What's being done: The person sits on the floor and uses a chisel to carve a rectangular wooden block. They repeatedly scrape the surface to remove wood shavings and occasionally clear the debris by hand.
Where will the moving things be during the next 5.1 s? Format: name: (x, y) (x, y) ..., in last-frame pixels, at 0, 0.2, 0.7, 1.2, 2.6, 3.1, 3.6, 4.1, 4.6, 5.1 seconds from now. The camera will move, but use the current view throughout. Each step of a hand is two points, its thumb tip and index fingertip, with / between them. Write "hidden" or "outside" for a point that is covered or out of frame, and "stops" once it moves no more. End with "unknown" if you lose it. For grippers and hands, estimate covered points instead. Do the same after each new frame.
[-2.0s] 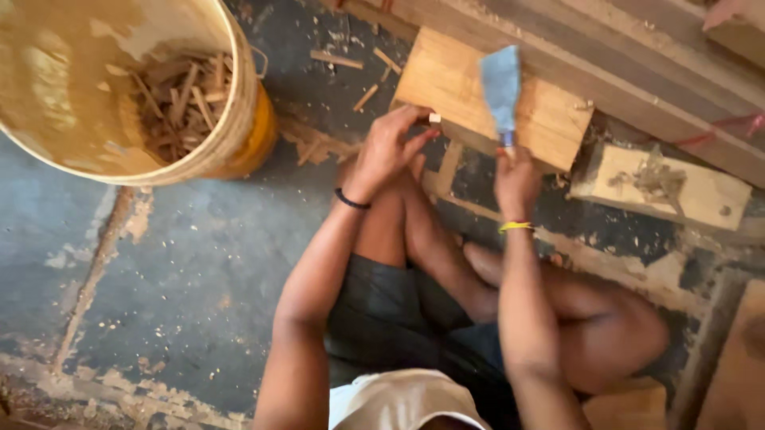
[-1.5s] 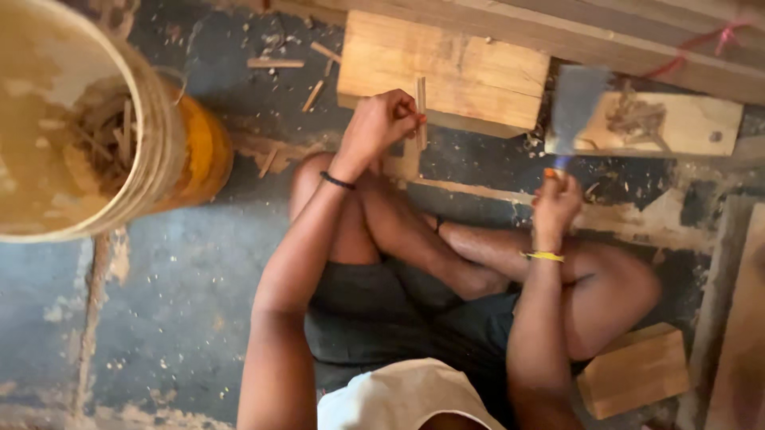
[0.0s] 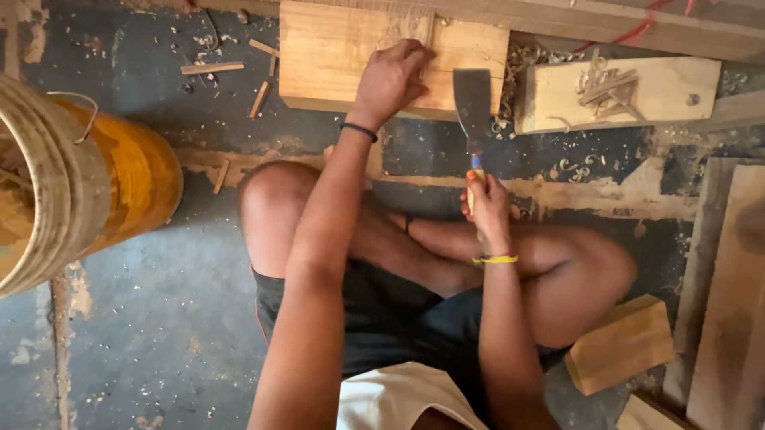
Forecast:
wide-bladed chisel with blue-collared wooden handle: (475, 141) (471, 145) (470, 146) (470, 144) (447, 154) stops
left hand: (423, 90)/(429, 58) (421, 83)/(428, 59) (427, 83)/(432, 61) (429, 84)/(432, 46) (493, 148)/(478, 141) (496, 149)/(480, 143) (496, 146)/(476, 143) (494, 145)/(475, 140) (497, 147)/(478, 144) (499, 151)/(481, 144)
right hand: (470, 172)/(468, 185) (465, 176)/(464, 187) (465, 177)/(463, 189) (463, 177)/(462, 187) (452, 191)/(445, 200) (455, 193)/(446, 199) stops

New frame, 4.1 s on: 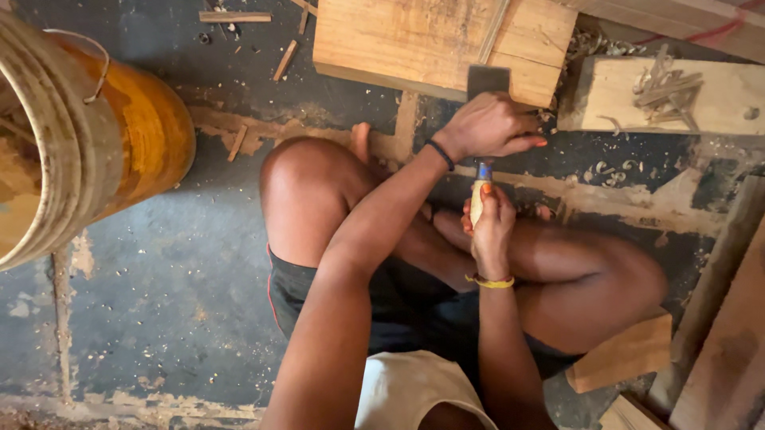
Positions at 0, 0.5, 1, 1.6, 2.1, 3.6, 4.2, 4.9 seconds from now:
wide-bladed chisel with blue-collared wooden handle: (485, 147) (490, 148) (490, 149) (494, 151) (494, 151) (487, 113) (500, 78) (511, 67)
left hand: (545, 144)/(522, 134) (548, 147)/(524, 140) (549, 151)/(528, 140) (550, 154)/(530, 141) (552, 152)/(532, 143) (543, 107)/(515, 104) (560, 75)/(531, 70) (537, 66)/(522, 51)
right hand: (488, 186)/(474, 189) (492, 188)/(478, 193) (492, 190)/(478, 194) (496, 189)/(483, 194) (497, 190)/(484, 196) (482, 156)/(468, 169) (492, 117)/(480, 143) (519, 100)/(494, 115)

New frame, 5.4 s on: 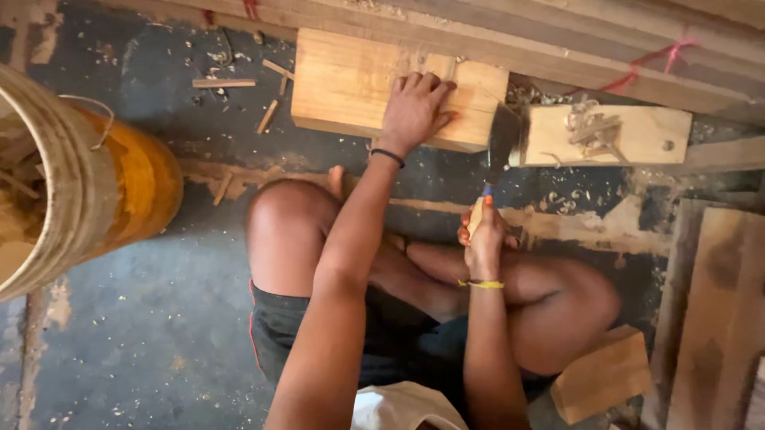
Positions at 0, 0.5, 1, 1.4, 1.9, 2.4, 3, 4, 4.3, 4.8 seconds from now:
wide-bladed chisel with blue-collared wooden handle: (494, 168) (481, 169) (479, 169) (480, 172) (490, 186) (472, 189) (470, 188) (461, 158) (461, 153) (467, 115)
left hand: (454, 119)/(452, 89) (461, 118)/(459, 95) (462, 130)/(466, 94) (457, 124)/(463, 72) (519, 172)/(526, 119) (510, 187)/(484, 178) (510, 184)/(478, 176) (502, 154)/(474, 151) (500, 150)/(475, 149) (505, 113)/(482, 110)
right hand: (492, 199)/(475, 208) (477, 195)/(466, 208) (475, 196)/(464, 208) (477, 201)/(468, 212) (496, 218)/(481, 223) (480, 219)/(466, 229) (479, 220)/(462, 227) (457, 192)/(446, 209) (458, 187)/(447, 201) (462, 153)/(451, 172)

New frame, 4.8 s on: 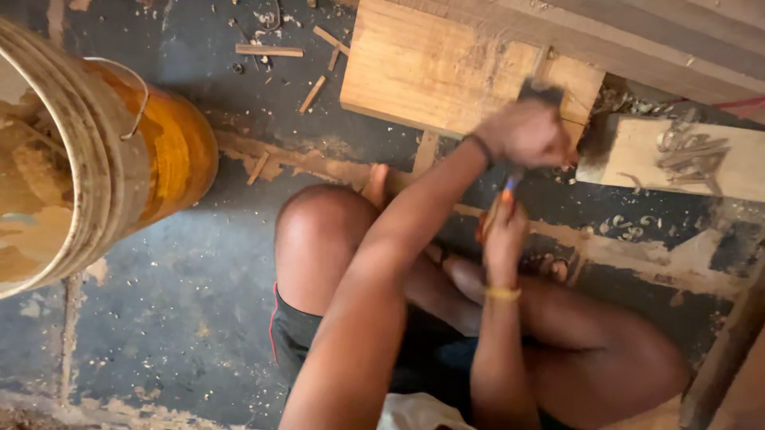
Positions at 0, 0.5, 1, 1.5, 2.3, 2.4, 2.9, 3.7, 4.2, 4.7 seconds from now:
wide-bladed chisel with blue-collared wooden handle: (521, 155) (514, 151) (560, 210) (529, 221) (523, 229) (522, 230) (519, 227) (510, 219) (509, 209) (512, 201)
left hand: (567, 162)/(540, 152) (570, 160)/(545, 150) (607, 227)/(588, 215) (571, 236)/(550, 224) (571, 239)/(540, 228) (571, 238)/(540, 227) (568, 232)/(534, 224) (554, 223)/(531, 216) (554, 212)/(529, 207) (558, 207)/(533, 201)
right hand: (509, 196)/(492, 211) (510, 188)/(492, 199) (558, 241)/(535, 251) (530, 254)/(514, 260) (529, 264)/(511, 270) (528, 264)/(510, 269) (526, 262)/(508, 266) (504, 252)/(490, 260) (504, 245)/(490, 252) (504, 236)/(490, 245)

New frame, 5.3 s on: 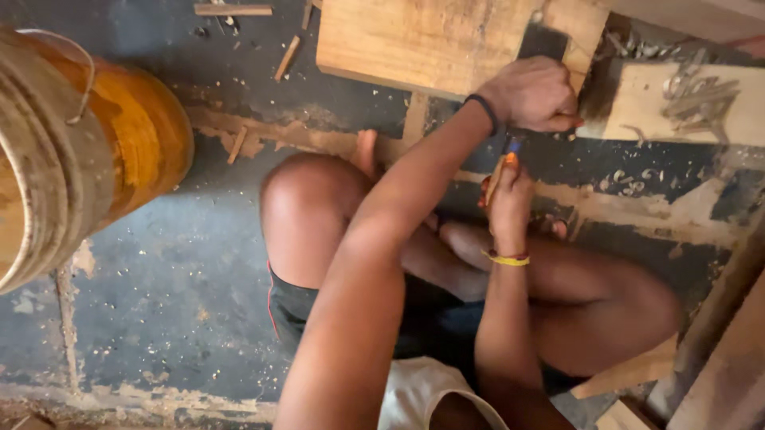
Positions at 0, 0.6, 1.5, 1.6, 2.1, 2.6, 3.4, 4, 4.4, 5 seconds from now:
wide-bladed chisel with blue-collared wooden handle: (524, 116) (531, 83) (551, 153) (549, 152) (544, 146) (546, 169) (517, 169) (514, 168) (512, 165) (512, 157)
thin rectangular wooden stick: (540, 14) (538, 32) (536, 55) (537, 60) (538, 47) (538, 43) (541, 31) stops
left hand: (575, 123)/(547, 113) (584, 91)/(563, 77) (521, 97)/(532, 52) (523, 96)/(537, 53) (521, 99)/(533, 67) (537, 93)/(547, 12) (574, 172)/(550, 155) (572, 167)/(544, 153) (565, 156)/(545, 146) (566, 148)/(544, 140)
right hand: (514, 157)/(494, 169) (521, 121)/(500, 139) (527, 180)/(518, 192) (526, 180)/(519, 192) (515, 178)/(513, 189) (530, 201)/(521, 207) (516, 207)/(499, 210) (514, 206)/(496, 209) (509, 201)/(490, 216) (505, 194)/(489, 208)

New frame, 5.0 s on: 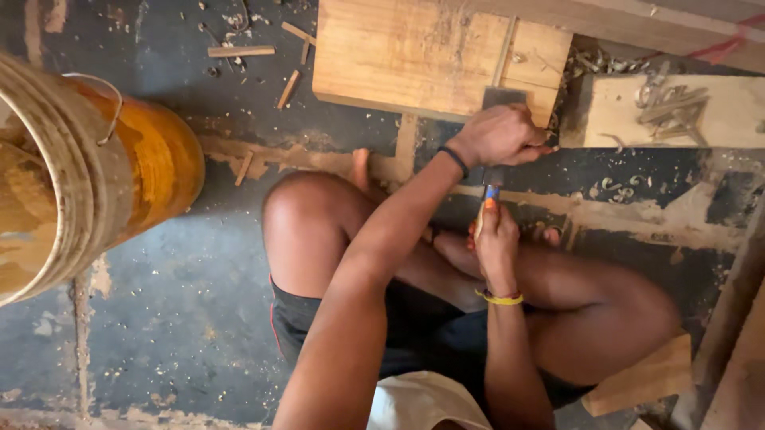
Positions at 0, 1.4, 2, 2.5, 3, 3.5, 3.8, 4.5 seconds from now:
wide-bladed chisel with blue-collared wooden handle: (495, 167) (507, 93) (545, 138) (511, 166) (501, 163) (497, 156) (497, 153) (501, 136)
left hand: (544, 155)/(523, 149) (565, 92)/(549, 87) (599, 148)/(572, 137) (561, 173)/(533, 166) (550, 171)/(522, 163) (542, 161)/(517, 153) (543, 158)/(523, 151) (546, 143)/(525, 136)
right hand: (492, 202)/(479, 217) (499, 132)/(483, 154) (542, 171)/(521, 182) (515, 200)/(501, 215) (505, 197)/(492, 211) (493, 189)/(482, 203) (491, 186)/(480, 201) (492, 172)/(478, 189)

